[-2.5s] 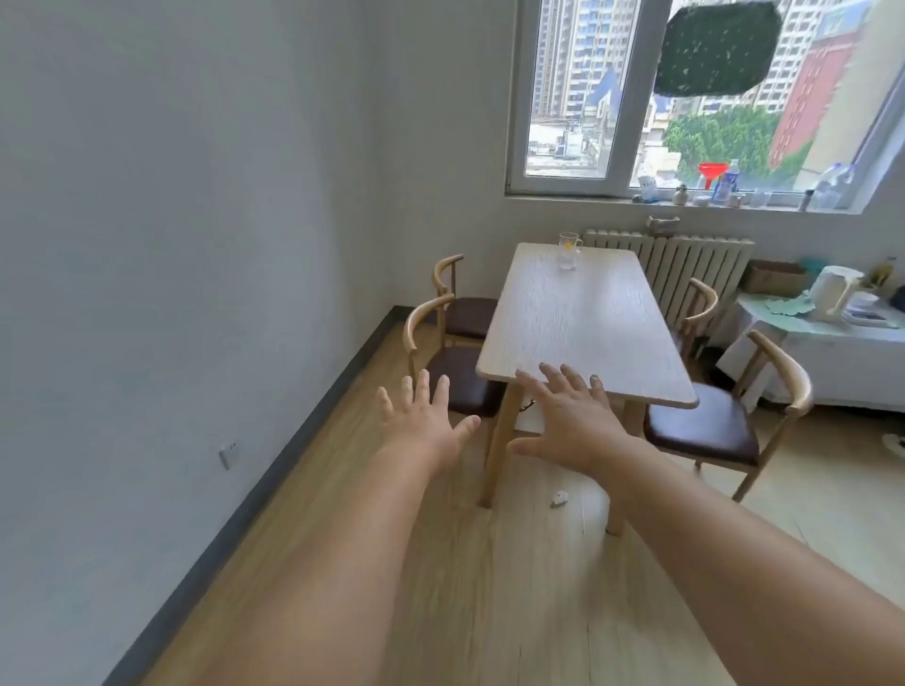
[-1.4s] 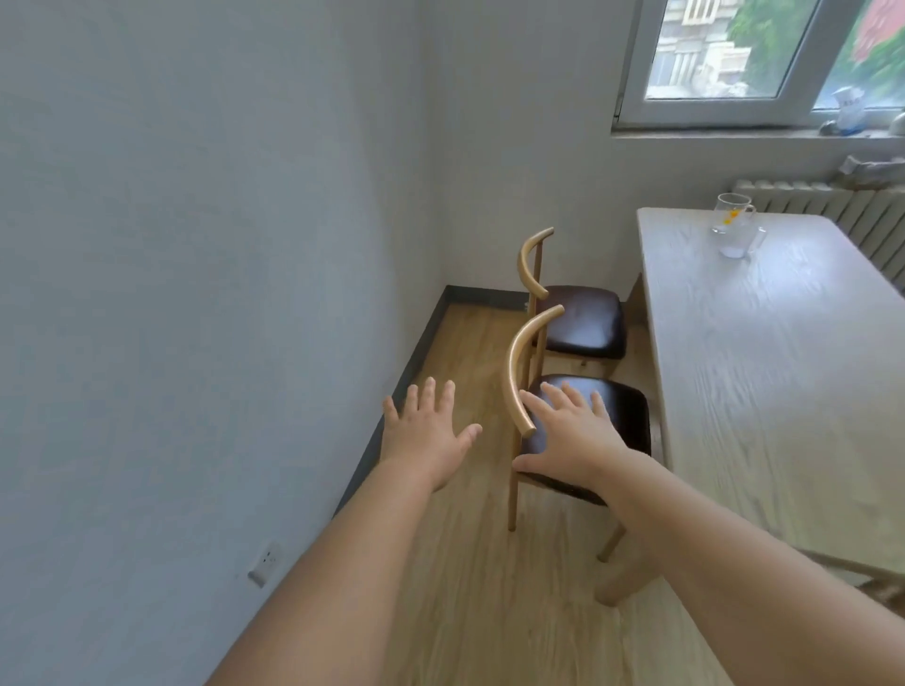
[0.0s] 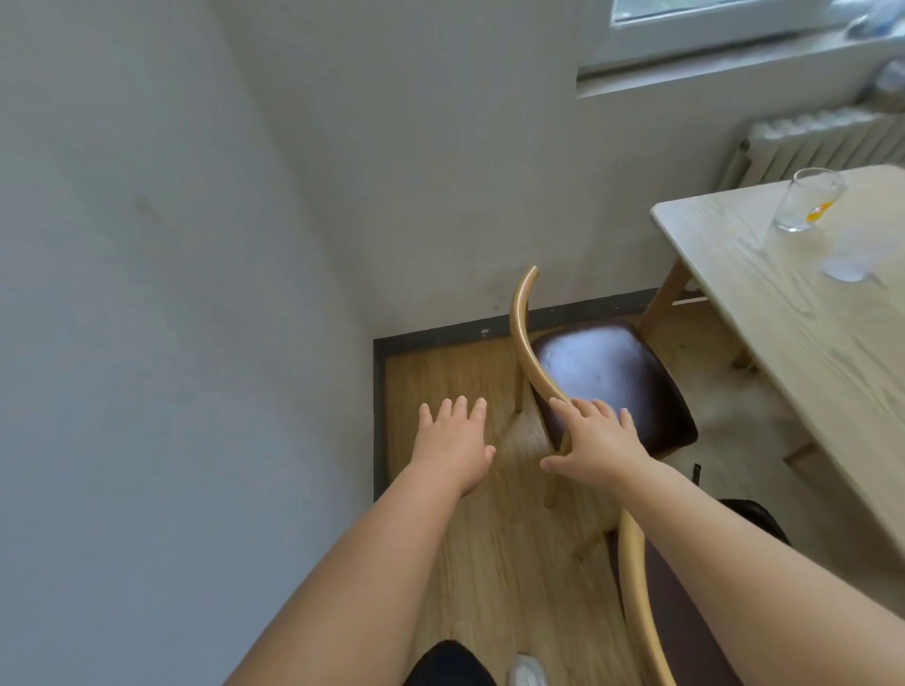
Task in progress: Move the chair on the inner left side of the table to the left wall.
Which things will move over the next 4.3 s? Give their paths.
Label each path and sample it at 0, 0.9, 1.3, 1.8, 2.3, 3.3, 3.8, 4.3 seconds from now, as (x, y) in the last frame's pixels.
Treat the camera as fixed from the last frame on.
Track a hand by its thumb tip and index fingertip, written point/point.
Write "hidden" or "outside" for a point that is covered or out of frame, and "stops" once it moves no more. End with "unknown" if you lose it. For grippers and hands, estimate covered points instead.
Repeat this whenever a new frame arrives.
wooden chair with brown seat: (601, 379) (597, 370) (600, 381) (553, 384) (472, 381) (424, 387) stops
left hand: (491, 441)/(482, 392) (535, 362)/(543, 361) (539, 368)/(543, 371) (481, 367)/(489, 368) (387, 366)/(396, 364) (360, 368)/(370, 375) (497, 379)/(509, 382) (619, 510)/(632, 509)
right hand: (537, 454)/(549, 394) (554, 398)/(572, 376) (554, 417)/(559, 409) (487, 414)/(497, 405) (407, 422)/(412, 408) (396, 385)/(401, 384) (521, 401)/(533, 403) (668, 579)/(690, 553)

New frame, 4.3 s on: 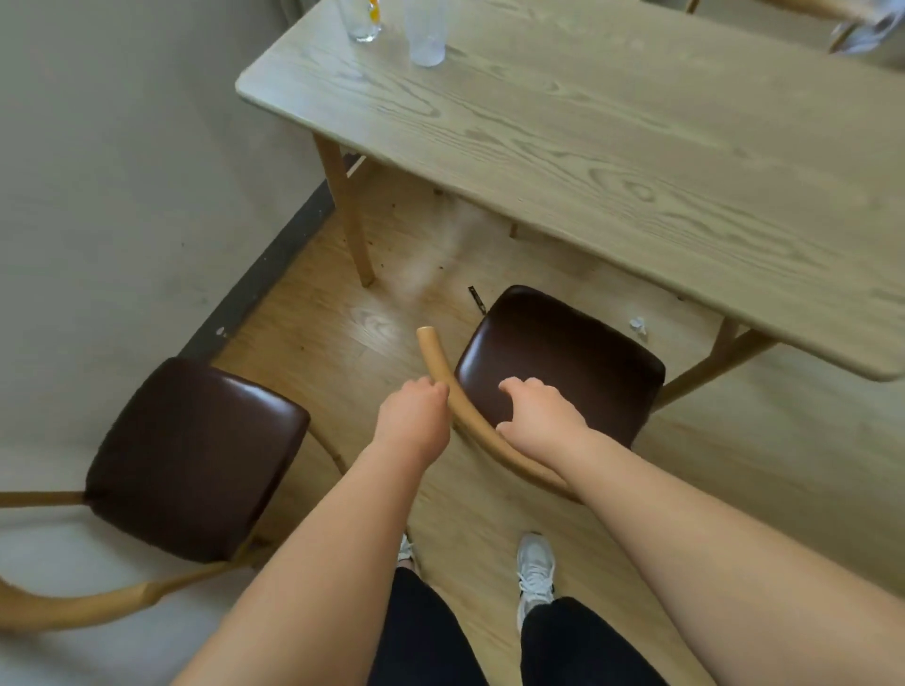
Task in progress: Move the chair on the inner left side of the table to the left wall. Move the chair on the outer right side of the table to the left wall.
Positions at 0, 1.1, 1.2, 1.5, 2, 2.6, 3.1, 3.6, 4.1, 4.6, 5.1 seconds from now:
wooden chair with brown seat: (559, 368) (546, 373) (550, 377) (541, 392) (498, 468) (432, 565) (420, 596) (402, 586) stops
left hand: (433, 406)/(443, 392) (565, 488)/(564, 468) (568, 490)/(567, 473) (563, 513)/(561, 496) (504, 661)/(505, 631) outside outside outside outside/(517, 652) (834, 518)/(804, 453) outside
right hand: (503, 422)/(501, 384) (654, 508)/(633, 495) (661, 514)/(639, 502) (662, 541)/(645, 531) outside/(593, 657) outside outside outside (609, 682)/(585, 621) outside/(883, 474) outside

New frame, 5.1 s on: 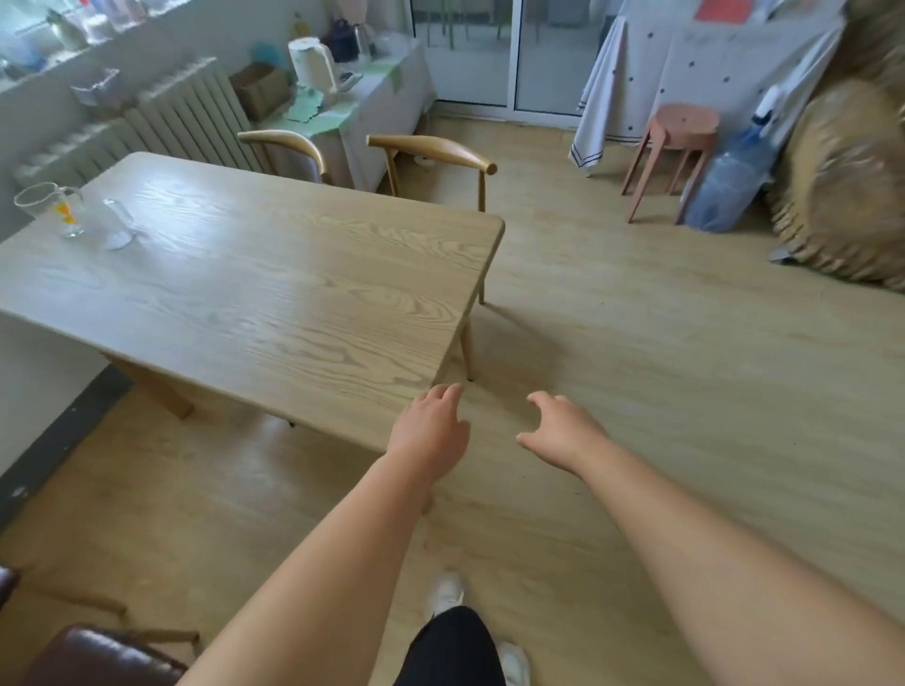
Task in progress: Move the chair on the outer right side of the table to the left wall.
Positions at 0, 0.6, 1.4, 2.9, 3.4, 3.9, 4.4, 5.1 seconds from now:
wooden chair with brown seat: (431, 163) (431, 163) (431, 163) (431, 186) (438, 188) (466, 188) (508, 196) (509, 207)
left hand: (461, 416)/(458, 379) (527, 252)/(524, 236) (535, 154)/(518, 151) (478, 151)/(469, 159) (494, 156)/(484, 160) (526, 165)/(519, 168) (570, 190)/(561, 191) (560, 200)/(565, 212)
right hand: (517, 434)/(529, 394) (578, 254)/(589, 237) (576, 142)/(571, 137) (457, 139)/(451, 145) (468, 154)/(468, 157) (509, 161)/(509, 165) (563, 175)/(566, 183) (548, 170)/(553, 176)

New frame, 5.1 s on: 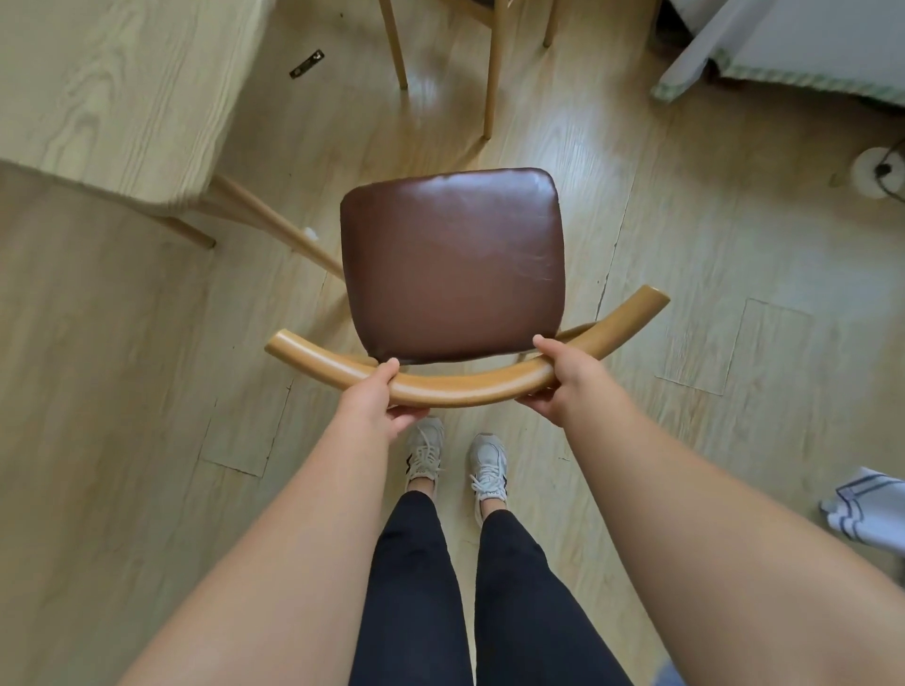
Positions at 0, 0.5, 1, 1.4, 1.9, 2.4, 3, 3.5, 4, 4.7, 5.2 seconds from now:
wooden chair with brown seat: (455, 269) (450, 291) (355, 391) (133, 482) outside outside outside outside outside outside outside
left hand: (406, 363)/(400, 377) (398, 375)/(392, 386) (281, 429)/(283, 436) (52, 550)/(82, 549) outside outside outside outside outside outside outside
right hand: (520, 345)/(529, 362) (520, 361)/(533, 373) (422, 395)/(444, 399) (193, 467)/(239, 453) outside outside outside outside outside outside outside

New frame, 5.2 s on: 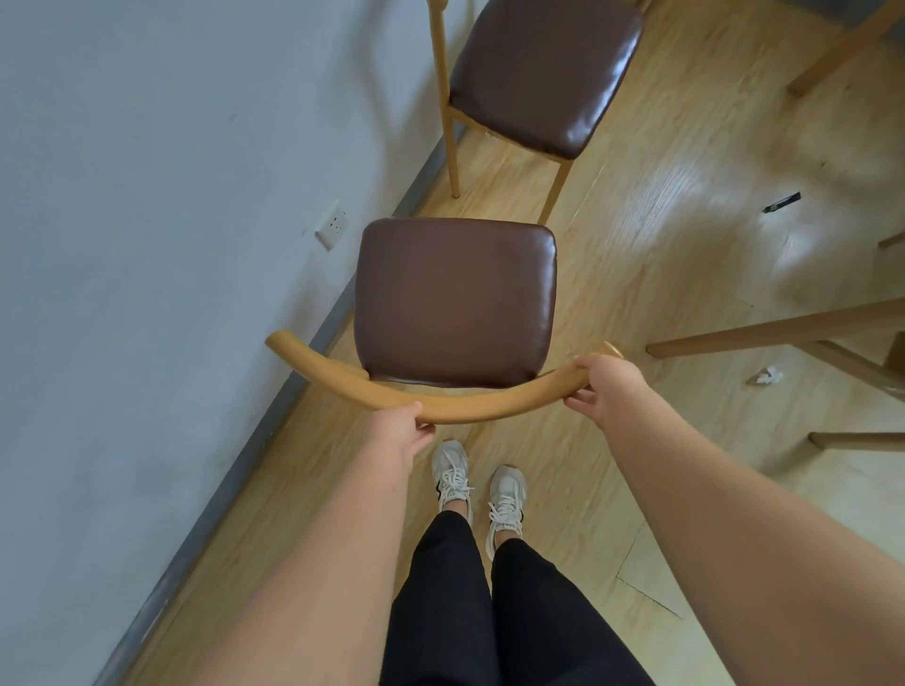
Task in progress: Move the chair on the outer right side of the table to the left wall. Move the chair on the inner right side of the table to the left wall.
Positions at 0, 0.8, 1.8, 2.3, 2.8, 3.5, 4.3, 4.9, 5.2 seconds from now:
wooden chair with brown seat: (455, 306) (472, 308) (474, 293) (458, 273) (432, 243) (424, 230) (424, 230) (424, 230) hidden
left hand: (423, 409)/(418, 410) (388, 404)/(386, 401) (365, 367)/(348, 342) (316, 291)/(311, 275) (268, 193)/(269, 183) (273, 195)/(280, 194) (694, 464)/(693, 417) outside outside
right hand: (565, 365)/(586, 372) (541, 428)/(554, 423) (406, 398)/(406, 396) (342, 351)/(338, 344) (271, 256)/(282, 233) (356, 239)/(384, 236) (794, 570)/(820, 569) outside outside

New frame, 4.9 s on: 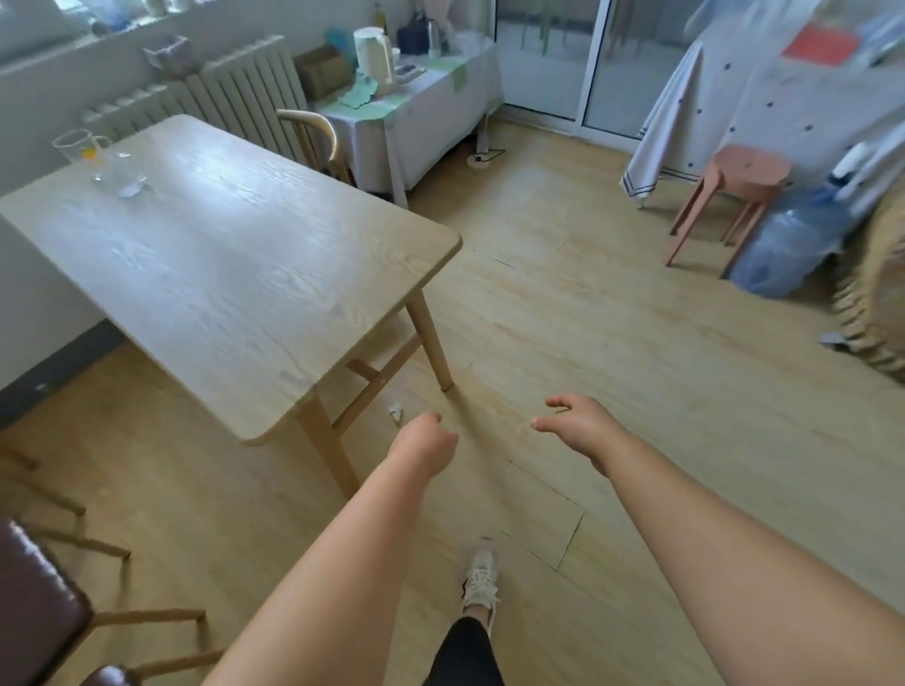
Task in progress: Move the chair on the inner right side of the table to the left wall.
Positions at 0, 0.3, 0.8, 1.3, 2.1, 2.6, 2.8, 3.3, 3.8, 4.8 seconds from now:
wooden chair with brown seat: (317, 144) (317, 144) (317, 144) (317, 144) (317, 144) (317, 144) (317, 144) (296, 133) (294, 158) (315, 148)
left hand: (449, 430)/(435, 411) (462, 318)/(454, 311) (516, 215)/(500, 216) (498, 166)/(481, 174) (427, 102)/(424, 114) (368, 102)/(370, 116) (348, 103)/(353, 116) (334, 124)/(341, 136) (334, 144)/(340, 154) (347, 132)/(354, 143)
right hand: (530, 423)/(545, 404) (539, 313)/(552, 303) (568, 202)/(576, 200) (541, 136)/(542, 139) (455, 64)/(455, 71) (378, 74)/(376, 83) (350, 77)/(348, 85) (322, 96)/(320, 103) (314, 125)/(318, 125) (333, 121)/(334, 122)

